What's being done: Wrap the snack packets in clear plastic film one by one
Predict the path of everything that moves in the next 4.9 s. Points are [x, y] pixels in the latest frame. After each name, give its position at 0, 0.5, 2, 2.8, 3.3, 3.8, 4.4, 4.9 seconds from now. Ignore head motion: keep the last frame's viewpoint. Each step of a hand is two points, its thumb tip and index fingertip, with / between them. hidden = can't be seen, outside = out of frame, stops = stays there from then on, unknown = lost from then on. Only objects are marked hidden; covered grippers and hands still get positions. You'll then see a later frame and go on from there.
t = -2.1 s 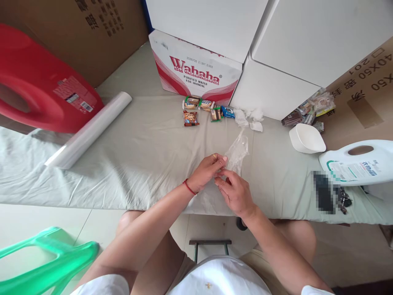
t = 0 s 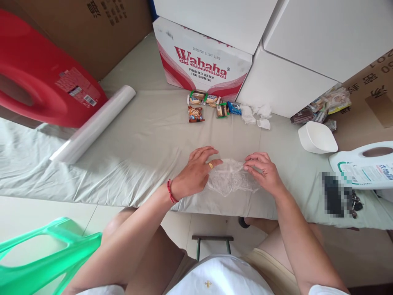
clear plastic film sheet: [231, 176] [231, 174] [229, 170] [233, 169] [232, 164] stops
left hand: [205, 172]/[221, 164] [216, 157]/[212, 167] [205, 140]/[205, 153] [223, 160]/[226, 157] [222, 154]/[221, 143] stops
right hand: [246, 166]/[243, 168] [252, 153]/[251, 158] [258, 157]/[254, 149] [256, 143]/[258, 139] [273, 140]/[272, 145] [262, 172]/[263, 174] [263, 177]/[259, 173] [265, 183]/[266, 185]

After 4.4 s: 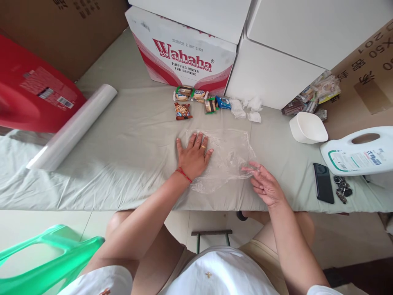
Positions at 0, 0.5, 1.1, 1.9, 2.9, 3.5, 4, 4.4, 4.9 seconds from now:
right hand: [253, 171]/[250, 167] [255, 176]/[258, 178] [210, 195]/[210, 184] [202, 201]/[199, 209] [210, 192]/[205, 182] [196, 178]/[195, 172] [206, 189]/[200, 181] [223, 191]/[212, 193] [214, 186]/[208, 185]

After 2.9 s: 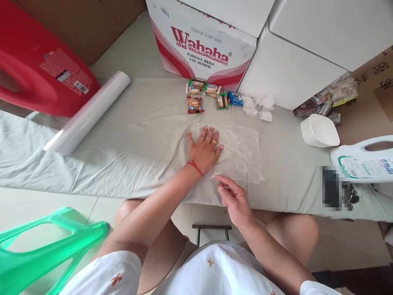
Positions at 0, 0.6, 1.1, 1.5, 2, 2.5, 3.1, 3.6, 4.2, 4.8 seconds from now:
right hand: [219, 187]/[214, 177] [206, 173]/[205, 167] [217, 184]/[212, 176] [231, 188]/[221, 189] [222, 182]/[217, 181] [217, 181]/[213, 182] [215, 189]/[211, 191] [204, 201]/[197, 205] [267, 174]/[266, 178] [260, 171]/[264, 172]

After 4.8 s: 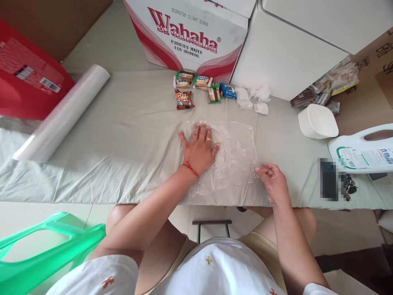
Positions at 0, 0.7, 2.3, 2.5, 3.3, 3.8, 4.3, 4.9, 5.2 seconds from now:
blue snack packet: [228, 91] [228, 91] [228, 91] [228, 91] [234, 88] [220, 83] [225, 95] [232, 116] [230, 144]
green-edged brown snack packet: [214, 94] [214, 94] [214, 94] [214, 94] [214, 94] [214, 97] [214, 100] [213, 103] [213, 103]
right hand: [256, 167]/[261, 168] [260, 172]/[259, 168] [253, 124]/[256, 127] [259, 121]/[258, 124] [228, 91]/[234, 89] [212, 89]/[222, 87] unknown

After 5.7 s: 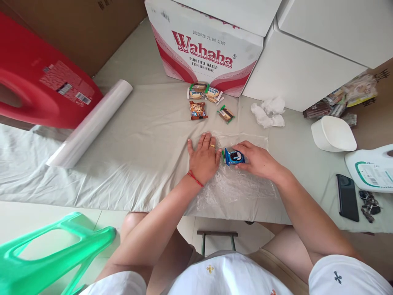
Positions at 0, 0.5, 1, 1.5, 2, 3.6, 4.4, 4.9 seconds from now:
clear plastic film sheet: [236, 174] [236, 174] [236, 166] [233, 177] [230, 178] [231, 161] [223, 156] [230, 162]
left hand: [219, 148]/[216, 138] [212, 138]/[208, 125] [209, 138]/[206, 130] [200, 150]/[207, 150] [194, 155]/[198, 162] [227, 148]/[227, 166] [204, 148]/[204, 148] [224, 159]/[231, 152]
right hand: [236, 166]/[228, 149] [242, 140]/[239, 129] [243, 140]/[243, 141] [249, 154]/[241, 155] [248, 162]/[238, 161] [238, 146]/[237, 148] [235, 149]/[235, 152] [234, 150]/[232, 153]

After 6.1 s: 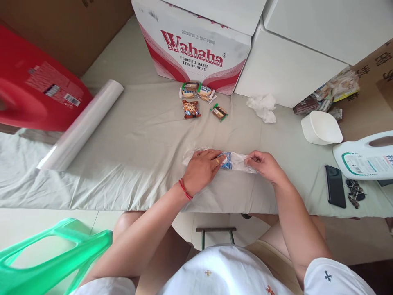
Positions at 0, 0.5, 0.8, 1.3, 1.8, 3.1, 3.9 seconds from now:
clear plastic film sheet: [232, 161] [219, 158] [215, 161] [216, 153] [215, 152] [217, 158] [218, 152]
blue snack packet: [226, 161] [218, 162] [216, 161] [221, 151] [220, 151] [217, 159] [218, 152]
left hand: [221, 163]/[226, 158] [218, 163]/[225, 160] [207, 153]/[208, 153] [196, 157]/[193, 151] [199, 158]/[197, 159] [218, 152]/[215, 148] [218, 153]/[206, 135]
right hand: [242, 161]/[248, 164] [218, 155]/[214, 154] [211, 174]/[207, 163] [210, 171]/[207, 155] [218, 172]/[209, 157] [226, 152]/[217, 148] [223, 150]/[225, 146]

